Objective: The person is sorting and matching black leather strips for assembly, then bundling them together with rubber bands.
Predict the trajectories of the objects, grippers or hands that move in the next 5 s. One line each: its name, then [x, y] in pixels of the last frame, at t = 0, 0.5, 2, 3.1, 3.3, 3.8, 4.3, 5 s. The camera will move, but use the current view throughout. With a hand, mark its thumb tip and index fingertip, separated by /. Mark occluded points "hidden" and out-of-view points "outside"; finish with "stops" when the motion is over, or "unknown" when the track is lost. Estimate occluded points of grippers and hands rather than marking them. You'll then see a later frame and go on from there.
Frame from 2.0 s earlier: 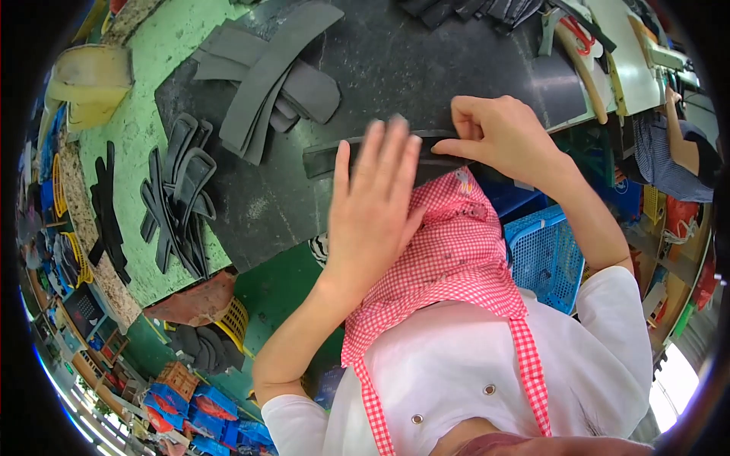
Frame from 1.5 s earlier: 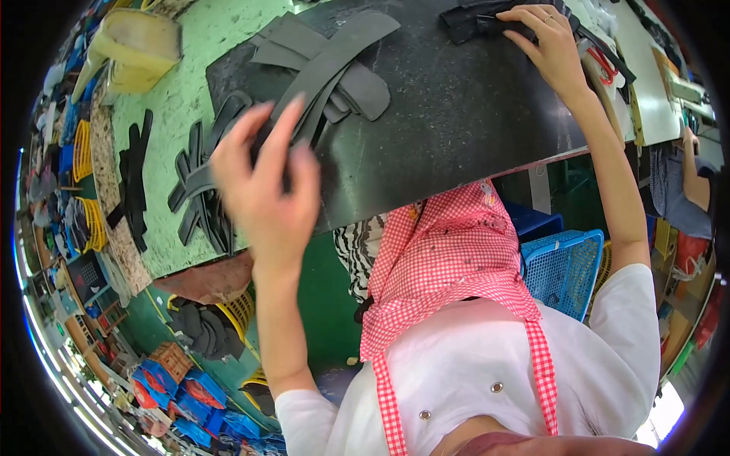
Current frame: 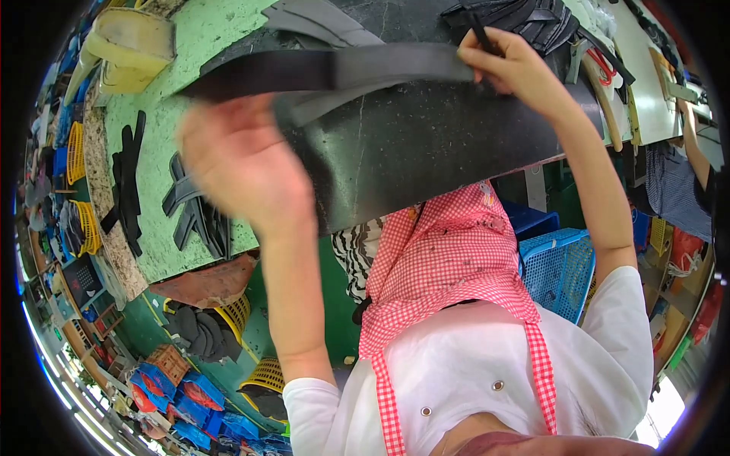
grey curved leather piece: [336, 68] [378, 157] [392, 172] [208, 179] stops
black leather strip: [488, 46] [491, 72] [397, 172] [208, 179] stops
grey curved leather piece: hidden [401, 58] [401, 58] [402, 168] [390, 159] [380, 146] [375, 161] [379, 160]
black leather strip: hidden hidden hidden hidden hidden [516, 10] [511, 40] [383, 159]
grey curved leather piece: hidden hidden hidden [533, 45] [450, 55] stops
left hand: [197, 116]/[207, 110] [405, 226]/[418, 199] [409, 204]/[421, 167] [344, 199]/[353, 169] [329, 195]/[342, 168] [326, 201]/[345, 172] [375, 229]/[379, 189] [384, 232]/[399, 198]
right hand: [462, 55]/[461, 60] [504, 69]/[501, 62] [458, 139]/[468, 132] [496, 1]/outside [516, 21]/[503, 0] [523, 23]/[537, 15] [532, 23]/[527, 9] [400, 161]/[413, 149]

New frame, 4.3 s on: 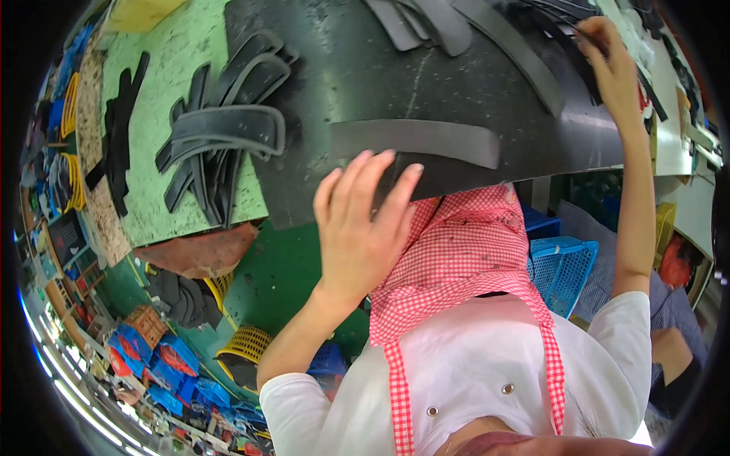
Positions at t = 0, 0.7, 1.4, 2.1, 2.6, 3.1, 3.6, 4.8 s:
grey curved leather piece: [415, 137] [425, 138] [433, 143] [239, 153] stops
black leather strip: [584, 55] [430, 137] [430, 143] [322, 148] [237, 161] stops
grey curved leather piece: [519, 51] [519, 51] [519, 51] [519, 81] [490, 131] [474, 145] [440, 141] [433, 154]
grey curved leather piece: hidden hidden hidden hidden [486, 130] [463, 155] [517, 8] [503, 54]
left hand: [400, 210]/[417, 168] [408, 213]/[433, 181] [420, 202]/[429, 154] [286, 165]/[305, 115] [435, 141]/[421, 151] [413, 146]/[422, 167] [370, 164]/[359, 170] [417, 221]/[416, 168]
right hand: [588, 39]/[585, 25] [444, 142]/[457, 133] [505, 152]/[509, 158] [526, 80]/[530, 60] [515, 132]/[521, 119] [480, 150]/[490, 133] [540, 23]/[543, 11] [473, 166]/[483, 162]

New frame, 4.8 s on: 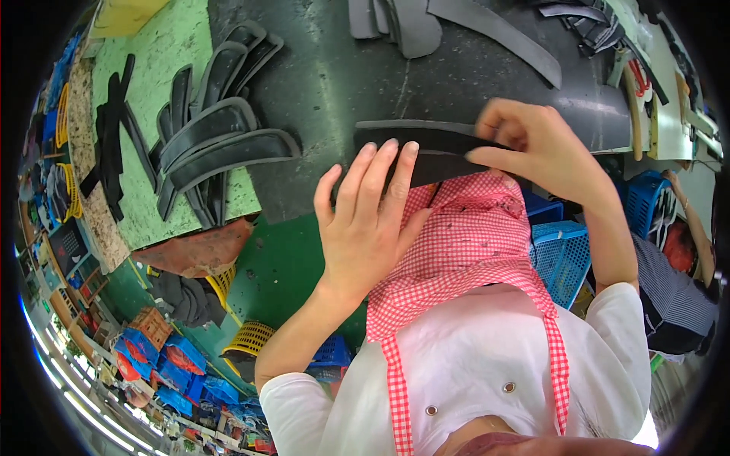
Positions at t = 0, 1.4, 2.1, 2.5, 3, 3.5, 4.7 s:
grey curved leather piece: [431, 137] [243, 126] hidden hidden hidden hidden hidden
black leather strip: [431, 138] [243, 126] hidden hidden hidden hidden hidden
grey curved leather piece: [502, 32] [500, 68] [463, 83] [468, 78] [456, 111] [448, 112] hidden
black leather strip: hidden hidden hidden outside [456, 112] [446, 114] hidden
pile of grey and black leather pieces: [211, 128] [211, 128] [185, 104] stops
left hand: [416, 207]/[414, 151] [136, 165]/[129, 142] [208, 124]/[179, 94] [440, 158]/[450, 96] [445, 201]/[458, 149] [443, 195]/[448, 134] [248, 110]/[287, 59]
right hand: [473, 148]/[485, 145] [523, 83]/[518, 64] outside [580, 0]/outside [454, 109]/[459, 100] [450, 111]/[459, 100] [562, 3]/outside

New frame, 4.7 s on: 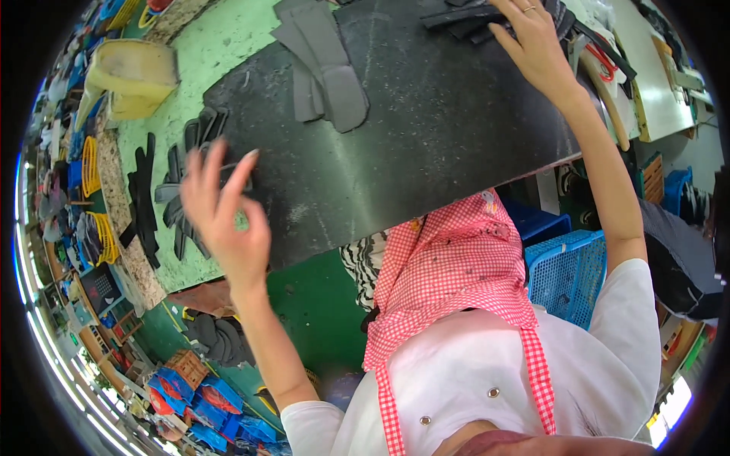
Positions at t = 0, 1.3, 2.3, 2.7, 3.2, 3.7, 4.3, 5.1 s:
grey curved leather piece: [331, 63] [351, 60] [386, 156] [390, 153] [395, 159] [220, 186] stops
black leather strip: [473, 15] [383, 123] [388, 157] [391, 155] [395, 159] [220, 186] stops
grey curved leather piece: hidden hidden [353, 73] [353, 73] [353, 73] [338, 70] [429, 165] [483, 93]
left hand: [247, 188]/[266, 149] [321, 60]/[319, 54] [387, 241]/[377, 197] [398, 227]/[372, 175] [429, 214]/[427, 157] [299, 152]/[283, 87] [317, 141]/[316, 89] [491, 180]/[495, 139]
right hand: [494, 20]/[486, 3] [398, 123]/[396, 111] [369, 159]/[379, 152] [428, 152]/[442, 150] [462, 128]/[478, 124] [358, 76]/[352, 63] [443, 133]/[433, 112] [487, 33]/[484, 18]

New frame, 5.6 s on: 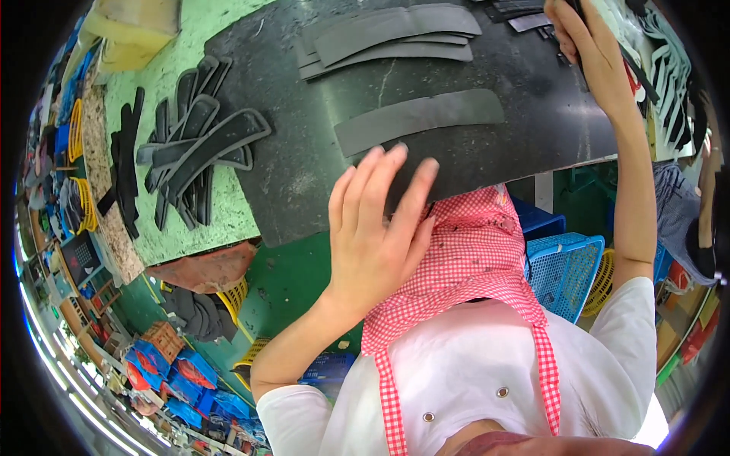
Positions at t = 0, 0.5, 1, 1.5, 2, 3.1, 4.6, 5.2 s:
grey curved leather piece: [420, 114] [422, 124] [422, 124] [415, 126] [420, 124] [218, 123] stops
black leather strip: [574, 17] [524, 50] [513, 58] [422, 128] [421, 125] [218, 123] stops
grey curved leather piece: [396, 25] [396, 25] [396, 25] [396, 25] [396, 25] [358, 46] [422, 151] [443, 145]
black leather strip: hidden hidden hidden hidden hidden hidden [517, 36] [475, 61]
left hand: [413, 217]/[425, 169] [406, 219]/[408, 166] [398, 218]/[414, 167] [400, 216]/[413, 169] [414, 201]/[395, 140] [334, 84]/[309, 16] [406, 218]/[407, 170] [415, 221]/[421, 175]
right hand: [550, 17]/[553, 13] [519, 54]/[518, 32] [507, 55]/[504, 45] [379, 128]/[387, 113] [491, 124]/[500, 128] [385, 54]/[385, 39] [512, 32]/[518, 22] [474, 66]/[477, 63]

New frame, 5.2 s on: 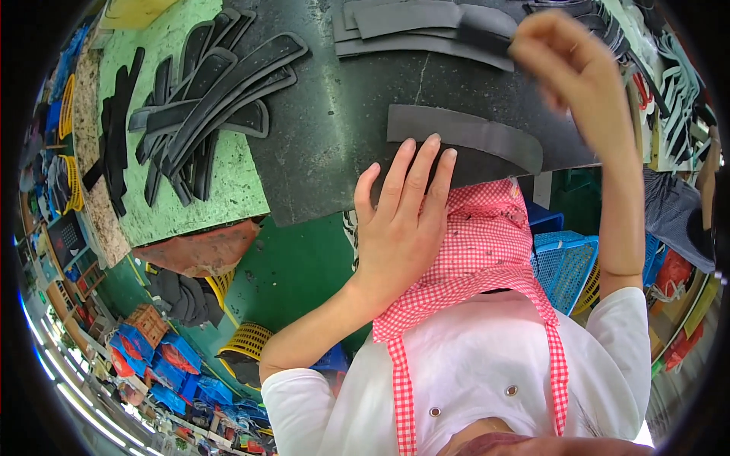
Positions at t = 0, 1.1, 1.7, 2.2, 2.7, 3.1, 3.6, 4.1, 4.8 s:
grey curved leather piece: [468, 130] [457, 129] [249, 107] stops
black leather strip: [519, 51] [455, 131] [249, 107] stops
grey curved leather piece: [431, 16] [431, 16] [412, 18] [537, 70] [455, 132] [443, 135] [441, 144] [443, 136] [432, 148]
black leather strip: hidden hidden hidden hidden [571, 36] [575, 33] [439, 143] [443, 137] [439, 149]
left hand: [434, 205]/[447, 157] [443, 179]/[453, 126] [336, 83]/[338, 10] [378, 52]/[400, 14] [436, 197]/[465, 161] [422, 210]/[446, 172] [421, 224]/[444, 185] [419, 216]/[414, 161] [446, 193]/[472, 153]
right hand: [515, 56]/[517, 54] [513, 147]/[528, 159] [424, 15]/[419, 3] [557, 78]/[562, 63] [566, 41]/[563, 23] [571, 36]/[575, 27] [408, 150]/[412, 136] [481, 141]/[492, 131] [507, 132]/[523, 128]

